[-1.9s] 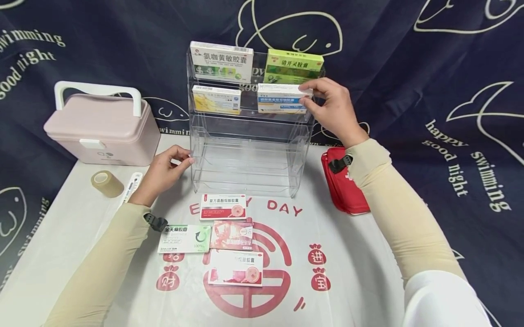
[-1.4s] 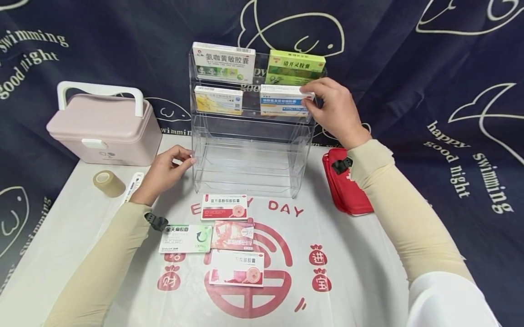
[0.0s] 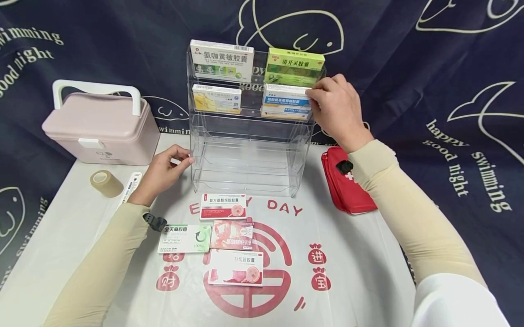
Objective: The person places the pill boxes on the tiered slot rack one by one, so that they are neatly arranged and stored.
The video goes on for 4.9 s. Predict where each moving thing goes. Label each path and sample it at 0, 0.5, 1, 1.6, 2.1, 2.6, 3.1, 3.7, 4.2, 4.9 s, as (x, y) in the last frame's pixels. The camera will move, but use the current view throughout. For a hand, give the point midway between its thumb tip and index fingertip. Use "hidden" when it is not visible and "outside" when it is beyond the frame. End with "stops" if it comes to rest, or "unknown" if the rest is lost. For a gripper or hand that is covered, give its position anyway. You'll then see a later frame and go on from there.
coral red pill box: (232, 235) (232, 235) (232, 235) (232, 235) (235, 226) (234, 229) (237, 223) (238, 208) (236, 139) (221, 113)
right hand: (315, 92) (296, 133) (264, 217) (252, 230) (255, 221) (254, 223) (254, 223) (257, 206) (257, 137) (239, 109)

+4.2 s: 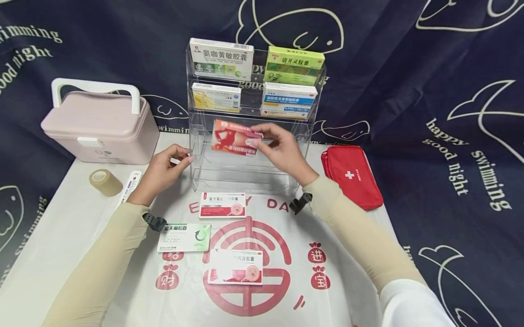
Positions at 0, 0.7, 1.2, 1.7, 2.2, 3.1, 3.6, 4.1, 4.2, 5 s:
coral red pill box: (236, 138) (221, 112) (215, 119) (214, 125) stops
right hand: (257, 136) (239, 108) (232, 114) (232, 120) (232, 124) (239, 149) (246, 211) (256, 203) (256, 205) (253, 207)

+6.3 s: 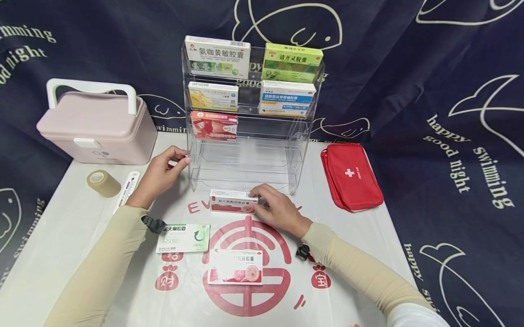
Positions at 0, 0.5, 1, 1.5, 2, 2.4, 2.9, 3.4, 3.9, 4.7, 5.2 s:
white and red pill box: (233, 201) (234, 201) (235, 199) (242, 180) (270, 127) (278, 116) (277, 121) (276, 127) (277, 127) stops
right hand: (254, 203) (254, 202) (254, 201) (265, 179) (298, 124) (303, 110) (301, 115) (300, 122) (300, 122) (299, 128) (293, 144)

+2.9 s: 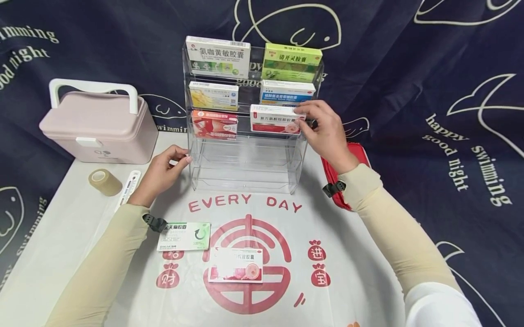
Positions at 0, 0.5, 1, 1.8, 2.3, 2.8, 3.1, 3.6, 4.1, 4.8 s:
white and red pill box: (236, 265) (236, 265) (236, 265) (236, 265) (236, 265) (236, 265) (236, 264) (237, 259) (244, 233) (246, 227)
right hand: (301, 114) (300, 121) (299, 121) (298, 127) (292, 143) (258, 239) (254, 252) (256, 252) (262, 228) (263, 228)

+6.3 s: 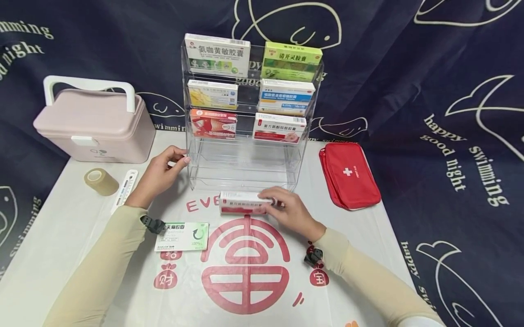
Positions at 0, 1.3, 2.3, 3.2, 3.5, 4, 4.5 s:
white and red pill box: (246, 203) (215, 150) stops
right hand: (265, 203) (234, 149) (234, 152) (233, 151) (234, 158) (213, 211) (202, 232)

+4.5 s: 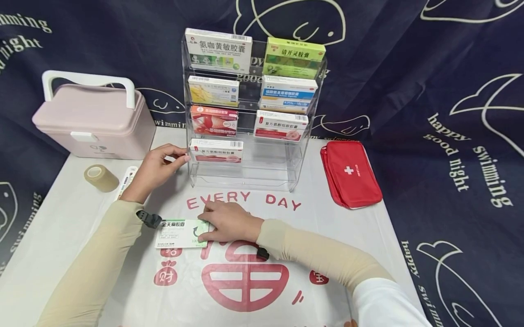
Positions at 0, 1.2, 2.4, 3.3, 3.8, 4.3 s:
white and green pill box: (182, 233) (198, 218) (211, 204) (237, 176) (273, 146) (275, 147)
right hand: (203, 230) (215, 212) (227, 206) (255, 175) (291, 146) (292, 146)

